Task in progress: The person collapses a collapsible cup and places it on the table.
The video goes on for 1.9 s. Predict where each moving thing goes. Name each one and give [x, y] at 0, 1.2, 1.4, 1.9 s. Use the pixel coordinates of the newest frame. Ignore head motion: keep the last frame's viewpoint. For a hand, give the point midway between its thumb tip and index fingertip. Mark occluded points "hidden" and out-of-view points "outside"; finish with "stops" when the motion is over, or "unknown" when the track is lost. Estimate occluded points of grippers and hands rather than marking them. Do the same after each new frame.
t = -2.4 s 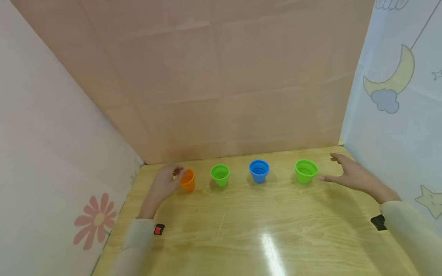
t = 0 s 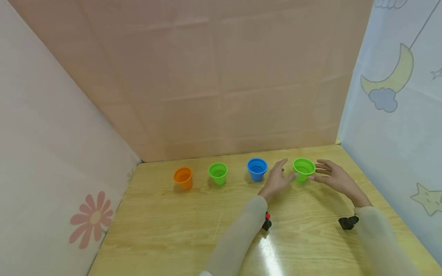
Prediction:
left hand: [299, 167] [309, 171] stops

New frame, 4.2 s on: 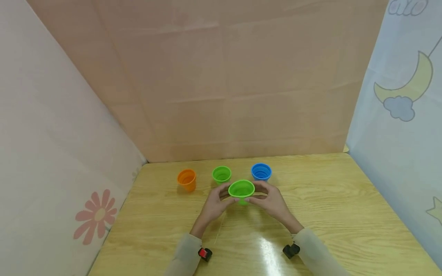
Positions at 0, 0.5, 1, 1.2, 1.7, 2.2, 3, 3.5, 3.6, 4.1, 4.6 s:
green collapsible silicone cup: [242, 192] [241, 196] [241, 201] [243, 202] stops
left hand: [241, 192] [241, 195] [240, 197] [242, 199] [243, 198] [242, 198] [241, 199] stops
right hand: [251, 193] [251, 194] [255, 196] [254, 197] [254, 197] [258, 198] [256, 201] stops

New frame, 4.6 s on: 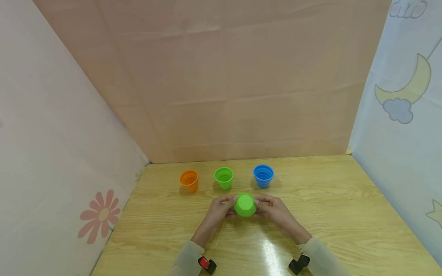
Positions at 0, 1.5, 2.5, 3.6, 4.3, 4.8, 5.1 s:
green collapsible silicone cup: [245, 205] [248, 205] [247, 209] [250, 212] [250, 214] [249, 213] [247, 209]
left hand: [242, 202] [246, 204] [246, 208] [249, 209] [248, 211] [245, 209] [245, 207]
right hand: [256, 204] [257, 204] [256, 209] [260, 211] [260, 212] [258, 209] [257, 208]

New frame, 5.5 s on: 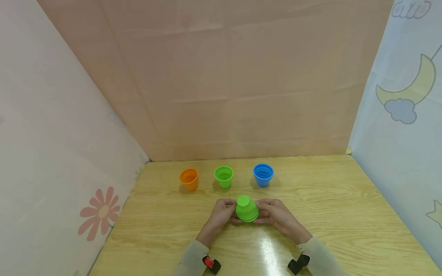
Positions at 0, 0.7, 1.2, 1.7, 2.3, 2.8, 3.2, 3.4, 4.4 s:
left hand: [245, 206] [246, 208] [249, 209] [246, 209] [246, 209] [249, 211] [253, 214] [253, 214] [249, 211]

